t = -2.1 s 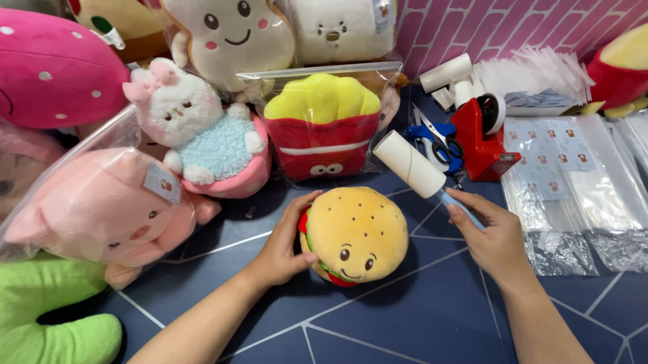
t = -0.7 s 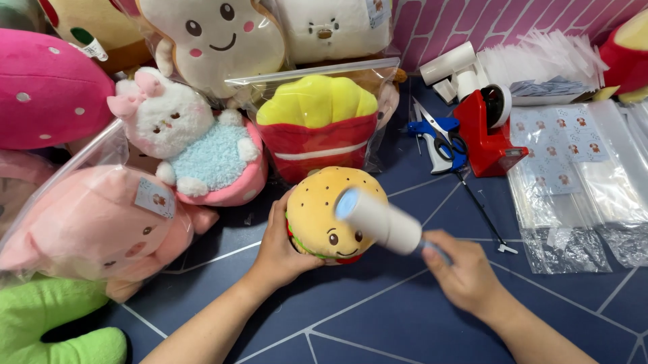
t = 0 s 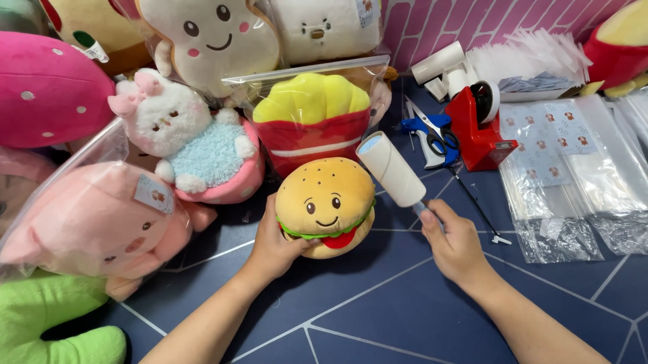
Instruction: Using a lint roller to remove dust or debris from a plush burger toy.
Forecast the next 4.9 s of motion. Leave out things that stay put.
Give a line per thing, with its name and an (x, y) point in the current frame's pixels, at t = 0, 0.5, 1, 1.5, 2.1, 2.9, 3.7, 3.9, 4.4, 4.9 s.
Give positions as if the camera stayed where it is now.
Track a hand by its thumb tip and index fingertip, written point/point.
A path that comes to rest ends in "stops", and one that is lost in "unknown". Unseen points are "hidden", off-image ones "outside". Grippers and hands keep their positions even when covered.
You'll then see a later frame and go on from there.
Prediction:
plush burger toy: (325, 207) (320, 205) (318, 206) (321, 203) (317, 207) (316, 207) (335, 236) (330, 233) (324, 214) (321, 208)
lint roller with blue handle: (397, 178) (380, 197) (376, 209) (356, 242) (373, 229) (365, 209) (382, 186) (362, 218) (379, 191) (384, 183)
left hand: (320, 239)/(291, 191) (304, 225)/(272, 176) (299, 223)/(284, 180) (300, 224)/(283, 180) (299, 225)/(283, 180) (298, 221)/(277, 184) (319, 275)/(300, 200) (315, 260)/(296, 193) (293, 225)/(282, 185) (283, 213)/(271, 212)
right hand: (425, 214)/(422, 226) (411, 233)/(406, 232) (409, 241)/(402, 246) (393, 263)/(382, 252) (410, 254)/(403, 234) (400, 249)/(395, 229) (412, 230)/(408, 210) (402, 259)/(396, 240) (413, 237)/(408, 216) (414, 230)/(410, 210)

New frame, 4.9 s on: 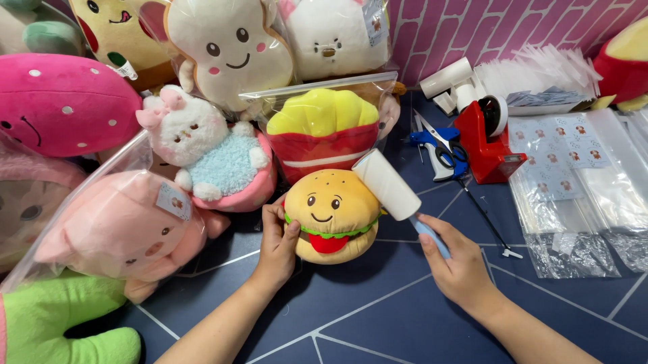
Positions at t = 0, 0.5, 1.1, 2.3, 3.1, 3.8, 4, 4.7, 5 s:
lint roller with blue handle: (394, 193) (352, 262) (351, 257) (397, 211) (370, 238) (395, 224) (385, 225) (393, 221) (357, 269)
left hand: (295, 221)/(284, 220) (292, 218)/(291, 219) (325, 247)/(298, 205) (332, 255)/(292, 208) (330, 251)/(294, 209) (336, 252)/(320, 232) (336, 252)/(318, 230) (332, 254)/(303, 226) (327, 251)/(294, 222)
right hand: (424, 240)/(421, 220) (400, 286)/(391, 272) (402, 279)/(390, 264) (438, 250)/(435, 229) (417, 264)/(404, 242) (439, 261)/(434, 241) (430, 261)/(419, 238) (432, 246)/(431, 254) (399, 280)/(410, 284)

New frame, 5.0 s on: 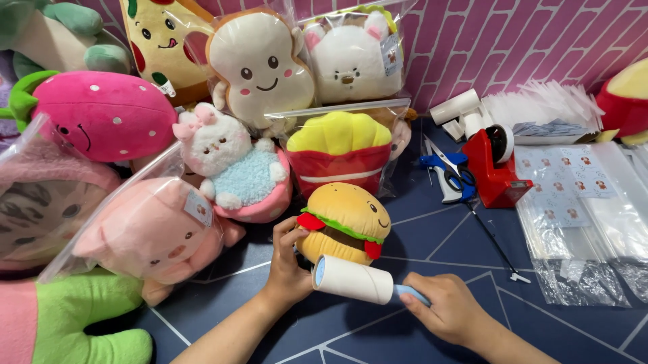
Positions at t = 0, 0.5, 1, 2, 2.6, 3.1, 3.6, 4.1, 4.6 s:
plush burger toy: (343, 224) (341, 226) (345, 222) (341, 230) (375, 258) (381, 259) (384, 264) (380, 281) (377, 269)
lint roller with blue handle: (363, 283) (360, 286) (377, 278) (417, 260) (431, 225) (410, 225) (430, 217) (421, 251) (413, 255)
left hand: (335, 264)/(306, 233) (329, 261)/(297, 237) (336, 265)/(305, 233) (341, 273)/(304, 249) (331, 259)/(329, 229) (354, 298)/(342, 224) (352, 302)/(342, 241) (355, 309)/(352, 245) (354, 300)/(349, 241)
right hand: (404, 296)/(414, 301) (400, 297)/(410, 303) (414, 292)/(412, 294) (455, 280)/(443, 277) (459, 251)/(449, 287) (445, 254)/(463, 268) (467, 244)/(463, 244) (462, 268)/(461, 278) (455, 267)/(455, 278)

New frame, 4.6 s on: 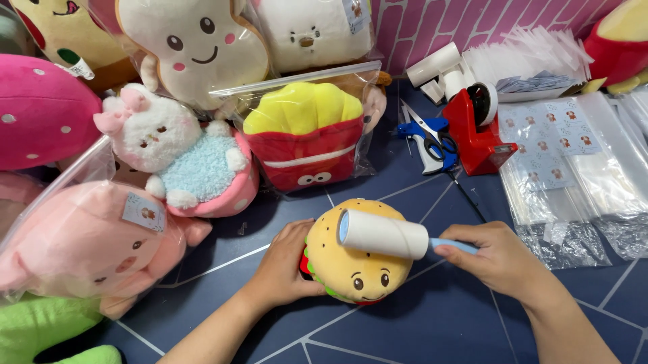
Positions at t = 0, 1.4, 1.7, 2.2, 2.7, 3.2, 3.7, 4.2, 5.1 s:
plush burger toy: (357, 255) (338, 218) (331, 210) (325, 212) (329, 213) (324, 213) (329, 217) (321, 215) (331, 239)
lint roller with blue handle: (394, 237) (398, 180) (352, 247) (383, 201) (395, 190) (361, 231) (400, 182) (370, 236) (391, 204)
left hand: (335, 291)/(326, 227) (324, 260)/(300, 211) (318, 256)/(298, 214) (312, 239)/(290, 196) (312, 240)/(294, 200) (306, 238)/(294, 205) (302, 243)/(280, 207) (282, 232)/(272, 203) (292, 256)/(288, 219)
right hand: (437, 248)/(439, 257) (431, 208)/(434, 219) (396, 266)/(403, 267) (418, 226)/(419, 240) (427, 221)/(428, 237) (395, 259)/(401, 269) (431, 221)/(428, 203) (412, 262)/(409, 243) (432, 243)/(427, 226)

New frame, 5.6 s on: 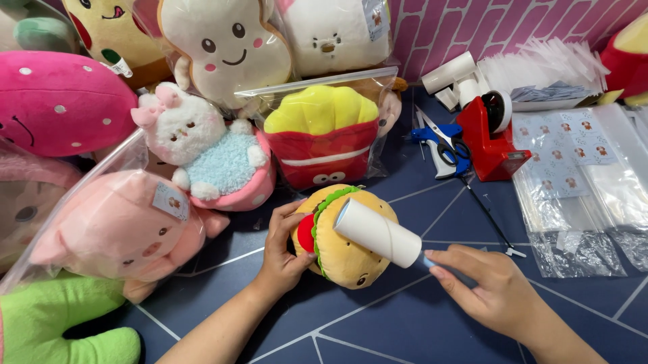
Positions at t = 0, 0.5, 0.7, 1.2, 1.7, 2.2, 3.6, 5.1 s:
plush burger toy: (342, 239) (341, 217) (341, 220) (343, 213) (341, 216) (341, 215) (333, 211) (334, 217)
lint roller with blue handle: (387, 238) (372, 244) (396, 202) (341, 277) (397, 199) (342, 272) (382, 219) (382, 221)
left hand: (316, 251)/(310, 215) (304, 230)/(299, 201) (304, 227)/(299, 202) (302, 220)/(301, 203) (328, 262)/(298, 183) (335, 255)/(297, 186) (327, 243)/(302, 191) (330, 252)/(296, 197)
right hand: (436, 274)/(428, 257) (420, 275)/(413, 261) (428, 241)/(424, 227) (388, 295)/(380, 284) (426, 233)/(425, 224) (385, 291)/(378, 279) (419, 257)/(418, 242) (421, 259)/(421, 242)

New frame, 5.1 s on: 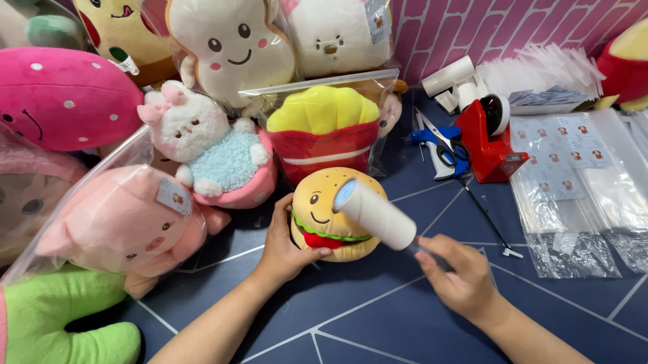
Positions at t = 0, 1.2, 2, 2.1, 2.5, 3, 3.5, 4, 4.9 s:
lint roller with blue handle: (382, 220) (351, 270) (349, 259) (374, 235) (349, 256) (431, 178) (384, 223) (375, 225) (392, 200)
left hand: (330, 250)/(297, 196) (325, 244)/(296, 200) (320, 233)/(292, 197) (323, 243)/(293, 197) (319, 233)/(294, 198) (328, 250)/(293, 196) (326, 247)/(292, 196) (325, 247)/(292, 197) (330, 255)/(283, 189)
right hand: (420, 258)/(420, 242) (400, 289)/(389, 274) (393, 283)/(384, 270) (412, 267)/(411, 252) (389, 279)/(378, 266) (447, 217)/(446, 203) (420, 257)/(417, 234) (414, 260)/(406, 236) (427, 231)/(412, 217)

